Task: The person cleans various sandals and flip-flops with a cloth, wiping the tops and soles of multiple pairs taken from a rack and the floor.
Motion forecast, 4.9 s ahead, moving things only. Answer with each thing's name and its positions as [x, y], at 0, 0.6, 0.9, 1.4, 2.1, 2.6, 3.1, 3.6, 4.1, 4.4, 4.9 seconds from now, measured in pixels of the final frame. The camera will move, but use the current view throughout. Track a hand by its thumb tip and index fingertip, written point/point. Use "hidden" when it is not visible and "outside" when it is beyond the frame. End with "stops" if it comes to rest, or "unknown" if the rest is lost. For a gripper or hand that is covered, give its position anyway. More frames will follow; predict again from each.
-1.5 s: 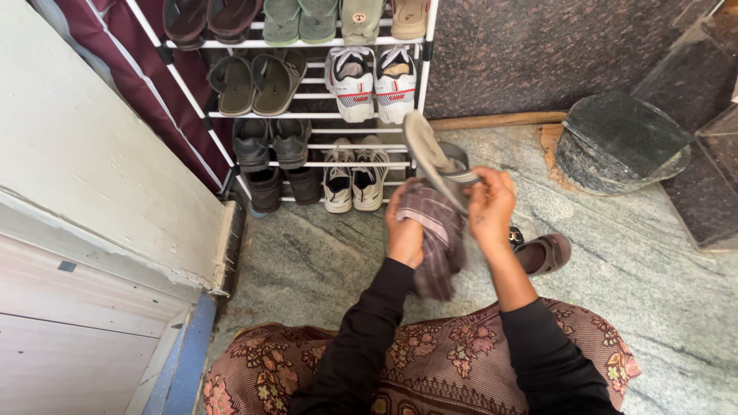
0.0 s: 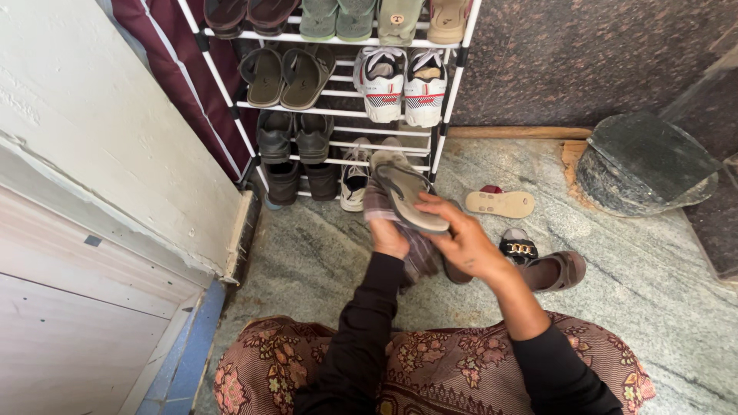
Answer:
grey flip-flop: [407, 194] [434, 183] [425, 195] [429, 175] [426, 177] [423, 193] [439, 198] [433, 200] [434, 204] [436, 200] [426, 198]
purple checked cloth: [398, 231] [361, 208] [370, 226] [350, 193] [400, 217] [394, 233] [416, 235] [363, 219] [406, 220] [407, 220] [401, 220]
left hand: [369, 190]/[387, 176] [340, 179]/[348, 169] [341, 178]/[343, 169] [378, 186]/[350, 146] [420, 201]/[401, 146] [408, 202]/[364, 164] [425, 196]/[427, 168] [390, 195]/[389, 176] [435, 199]/[443, 183] [449, 202]/[454, 177] [394, 202]/[388, 179]
right hand: [425, 235]/[417, 207] [486, 191]/[489, 170] [478, 212]/[482, 195] [485, 207]/[461, 190] [458, 221]/[443, 205] [443, 232]/[429, 221] [468, 214]/[457, 200] [471, 214]/[456, 206] [464, 221]/[453, 211] [468, 216]/[461, 203] [462, 225]/[444, 214]

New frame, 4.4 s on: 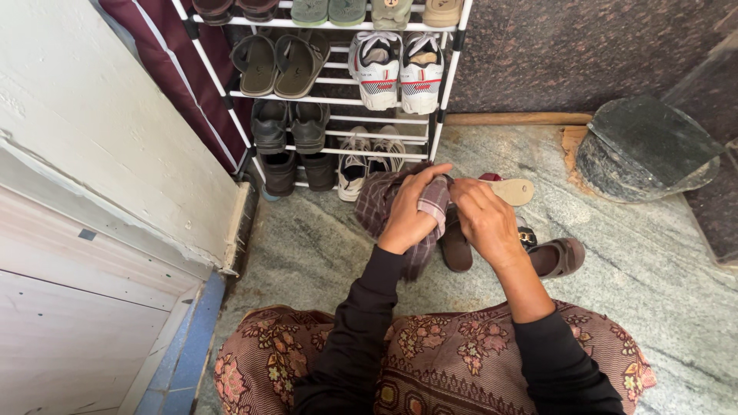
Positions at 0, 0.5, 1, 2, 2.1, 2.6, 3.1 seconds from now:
grey flip-flop: [429, 191] [419, 189] [411, 197] [409, 194] [400, 198] [411, 181] outside
purple checked cloth: [401, 212] [396, 212] [386, 234] [396, 215] [370, 215] [406, 210] [397, 210]
left hand: [442, 192]/[448, 167] [389, 195]/[381, 171] [383, 200]/[380, 188] [396, 193]/[387, 182] [375, 193]/[365, 180] [410, 193]/[403, 181] [406, 182]/[400, 168]
right hand: [462, 207]/[455, 194] [456, 216]/[438, 205] [441, 223]/[425, 211] [432, 230]/[421, 220] [428, 232]/[415, 222] [440, 226]/[424, 209] [416, 36]/[397, 25]

